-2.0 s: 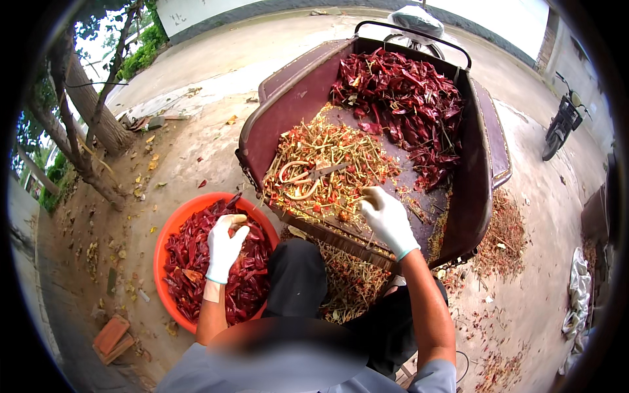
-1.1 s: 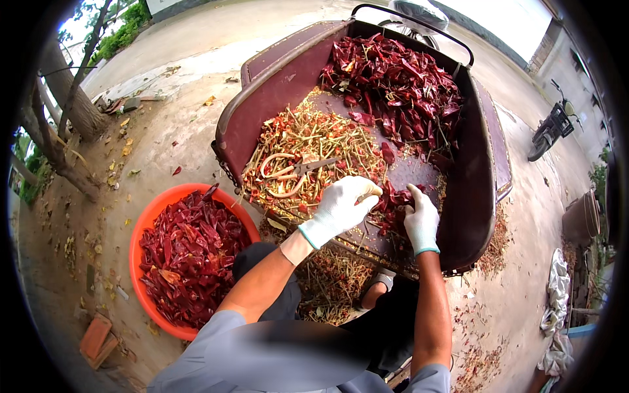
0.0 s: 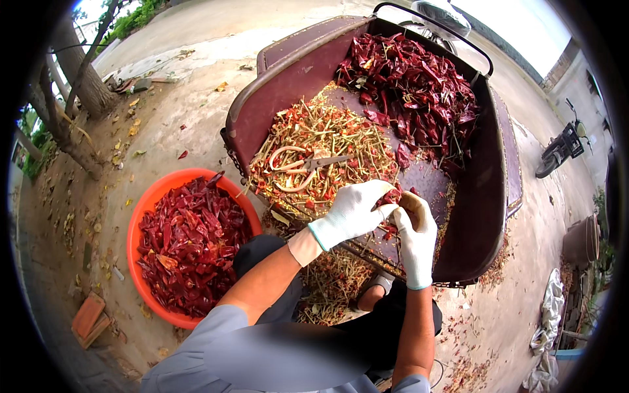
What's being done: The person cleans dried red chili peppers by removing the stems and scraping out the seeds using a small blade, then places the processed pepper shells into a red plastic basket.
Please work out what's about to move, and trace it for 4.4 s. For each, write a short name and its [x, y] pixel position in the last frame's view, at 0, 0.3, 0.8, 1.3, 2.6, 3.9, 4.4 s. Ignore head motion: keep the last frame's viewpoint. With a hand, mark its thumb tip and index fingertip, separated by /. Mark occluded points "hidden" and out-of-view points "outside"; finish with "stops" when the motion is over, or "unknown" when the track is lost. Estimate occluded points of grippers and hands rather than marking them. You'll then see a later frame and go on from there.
handful of dried red chili peppers: [391, 199] [385, 210] [384, 212] [354, 181] [378, 213] [375, 218] [384, 216]
left hand: [392, 205]/[392, 187] [383, 222]/[385, 204] [381, 217]/[381, 207] [355, 168]/[369, 158] [375, 220]/[374, 205] [376, 225]/[372, 214] [387, 225]/[384, 213]
right hand: [396, 210]/[404, 193] [391, 214]/[395, 205] [397, 209]/[393, 207] [432, 215]/[435, 204] [383, 228]/[396, 211] [390, 216]/[394, 211] [413, 209]/[405, 207]

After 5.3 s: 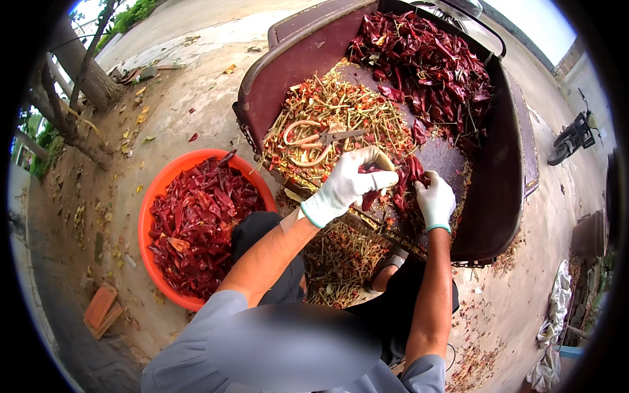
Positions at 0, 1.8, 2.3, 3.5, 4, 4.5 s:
handful of dried red chili peppers: [371, 189] [403, 191] [369, 178] [366, 169] [391, 186] [386, 183]
left hand: [391, 178]/[391, 173] [398, 193]/[397, 184] [380, 160]/[381, 166] [381, 168]/[382, 162] [399, 193]/[396, 176] [392, 185]/[391, 171]
right hand: [421, 182]/[427, 175] [438, 186]/[427, 182] [413, 183]/[417, 173] [418, 180]/[418, 182] [403, 190]/[402, 183] [396, 196]/[406, 190]

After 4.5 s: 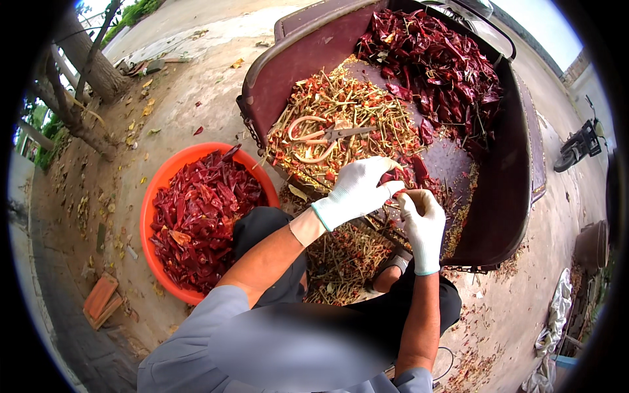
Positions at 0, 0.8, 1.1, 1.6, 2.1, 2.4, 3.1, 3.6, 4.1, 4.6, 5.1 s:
handful of dried red chili peppers: [391, 183] [400, 188] [384, 198] [380, 194] [380, 170] [393, 186] [395, 196] [384, 187] [390, 185] [391, 185] [408, 190]
dried red chili pepper: hidden hidden [421, 170] [419, 170] [422, 178] [408, 193] [399, 196] [391, 166] hidden hidden hidden
dried red chili pepper: hidden hidden hidden hidden hidden [419, 168] [419, 168] [419, 168] [419, 168] [417, 172] [412, 190]
left hand: [397, 185]/[396, 170] [396, 190]/[398, 182] [400, 185]/[402, 180] [385, 179]/[400, 165] [399, 179]/[402, 162] [404, 195]/[406, 178] [393, 198]/[394, 190] [396, 174]/[401, 173] [400, 182]/[402, 173] [404, 185]/[404, 176] [404, 198]/[413, 177]
right hand: [401, 196]/[411, 191] [415, 188]/[407, 198] [452, 184]/[440, 186] [418, 183]/[425, 177] [422, 185]/[423, 185] [401, 200]/[403, 195] [406, 194]/[406, 203] [436, 179]/[445, 170] [438, 182]/[440, 181] [426, 181]/[431, 181] [417, 196]/[420, 195]

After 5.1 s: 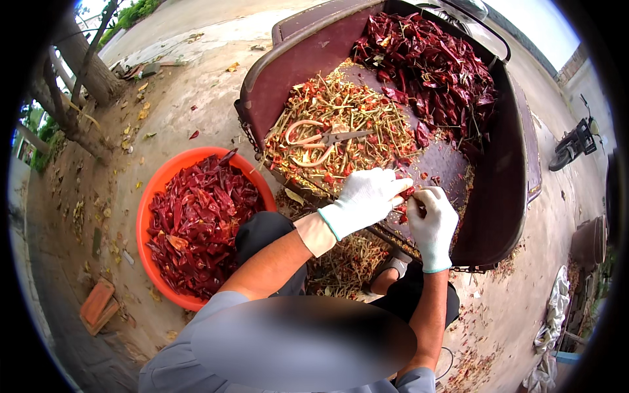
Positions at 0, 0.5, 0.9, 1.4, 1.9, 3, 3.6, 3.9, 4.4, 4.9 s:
handful of dried red chili peppers: [405, 193] [409, 198] [393, 196] [404, 210] [401, 198] [406, 207] [401, 205] [395, 206] [398, 202] [395, 212]
dried red chili pepper: [411, 194] [420, 206] [433, 214] [423, 218] [420, 194] hidden hidden hidden hidden hidden
left hand: [402, 200]/[409, 180] [405, 195]/[406, 189] [401, 180]/[401, 177] [405, 216]/[410, 208] [403, 192]/[402, 186] [402, 213]/[401, 201] [400, 210]/[404, 198] [387, 212]/[392, 202] [393, 201]/[396, 192] [404, 205]/[400, 198]
right hand: [414, 199]/[417, 198] [419, 203]/[416, 202] [432, 196]/[425, 197] [426, 190]/[417, 191] [425, 197]/[423, 184] [418, 198]/[409, 200] [410, 201]/[412, 211] [401, 203]/[398, 222] [417, 196]/[407, 213] [471, 193]/[457, 202]

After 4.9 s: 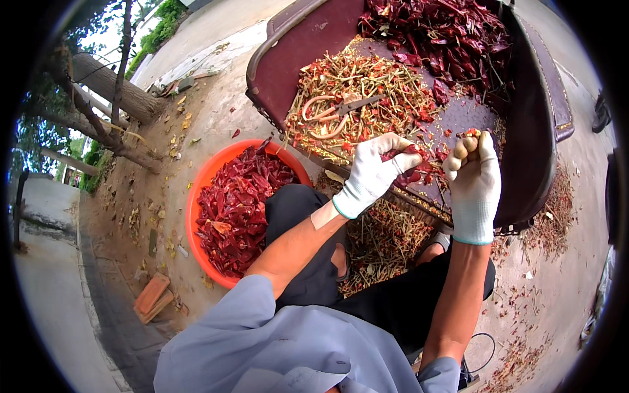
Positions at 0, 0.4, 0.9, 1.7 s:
handful of dried red chili peppers: [408, 167] [383, 173] [232, 192] [232, 192]
left hand: [418, 159]/[414, 152] [390, 165]/[389, 157] [234, 188]/[224, 176] [420, 148]/[420, 141]
right hand: [490, 135]/[474, 147] [444, 143]/[442, 146] [475, 151]/[472, 138] [483, 151]/[478, 141]

